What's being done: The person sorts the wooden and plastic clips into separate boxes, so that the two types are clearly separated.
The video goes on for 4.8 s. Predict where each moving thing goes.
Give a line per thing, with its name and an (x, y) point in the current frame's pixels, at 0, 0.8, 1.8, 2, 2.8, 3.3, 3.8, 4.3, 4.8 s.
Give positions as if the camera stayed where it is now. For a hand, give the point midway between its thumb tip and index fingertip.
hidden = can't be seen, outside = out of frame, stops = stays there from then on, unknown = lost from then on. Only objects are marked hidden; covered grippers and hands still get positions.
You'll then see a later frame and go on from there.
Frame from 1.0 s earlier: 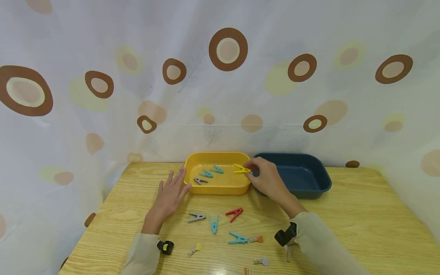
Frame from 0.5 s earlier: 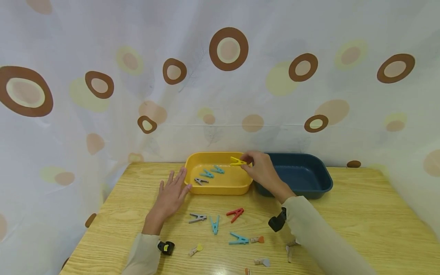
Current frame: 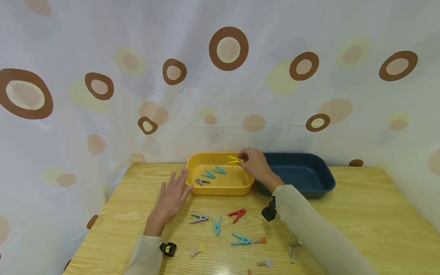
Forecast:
yellow plastic clip: (236, 160) (233, 163) (234, 170) stops
right hand: (242, 160) (240, 162) (242, 162) (244, 164) (248, 176) (251, 189) (246, 204) (243, 211) (244, 214)

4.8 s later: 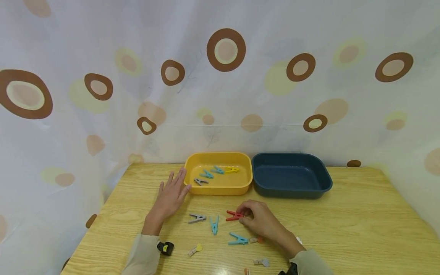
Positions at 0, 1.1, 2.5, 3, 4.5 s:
red plastic clip: (236, 216) (239, 202) (227, 174) (222, 172) (220, 178)
right hand: (241, 213) (247, 201) (234, 174) (228, 172) (229, 172)

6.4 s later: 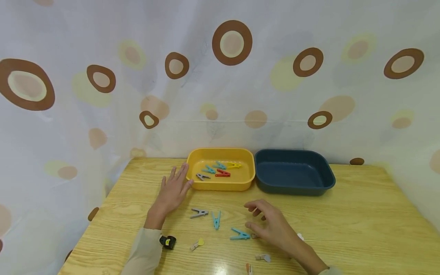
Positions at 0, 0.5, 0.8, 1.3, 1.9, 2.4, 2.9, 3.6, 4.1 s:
light blue plastic clip: (241, 235) (241, 235) (241, 235) (241, 235) (242, 229) (243, 227) (244, 225) (243, 202) (243, 182)
right hand: (249, 212) (243, 228) (243, 233) (244, 233) (245, 227) (247, 224) (246, 222) (247, 201) (248, 180)

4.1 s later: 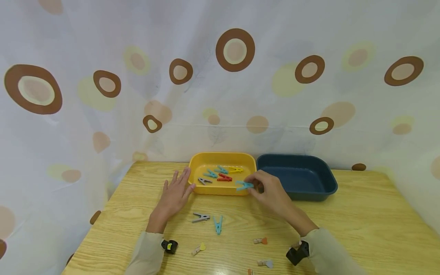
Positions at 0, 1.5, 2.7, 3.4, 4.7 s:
light blue plastic clip: (245, 186) (238, 174) stops
right hand: (250, 185) (243, 172) (243, 171) (240, 190) (224, 221)

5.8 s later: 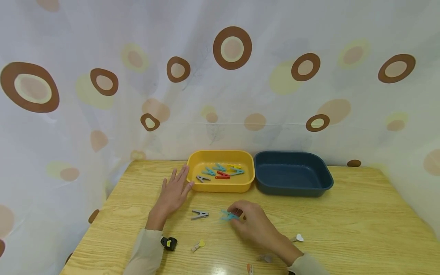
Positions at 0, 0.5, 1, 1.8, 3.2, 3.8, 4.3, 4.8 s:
light blue plastic clip: (230, 215) (238, 203) (243, 188) (241, 176) (239, 180) stops
right hand: (234, 213) (241, 201) (247, 188) (245, 173) (240, 175) (221, 195) (210, 207) (206, 212)

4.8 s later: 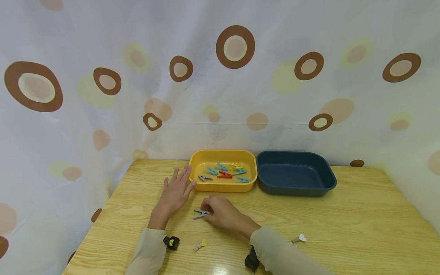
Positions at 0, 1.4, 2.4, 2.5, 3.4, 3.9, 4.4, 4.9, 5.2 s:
grey plastic clip: (202, 214) (224, 185) (213, 162) (212, 162) (200, 162) (202, 166) stops
right hand: (209, 211) (229, 184) (219, 162) (218, 161) (208, 160) (208, 159) (213, 157) (228, 162) (240, 169)

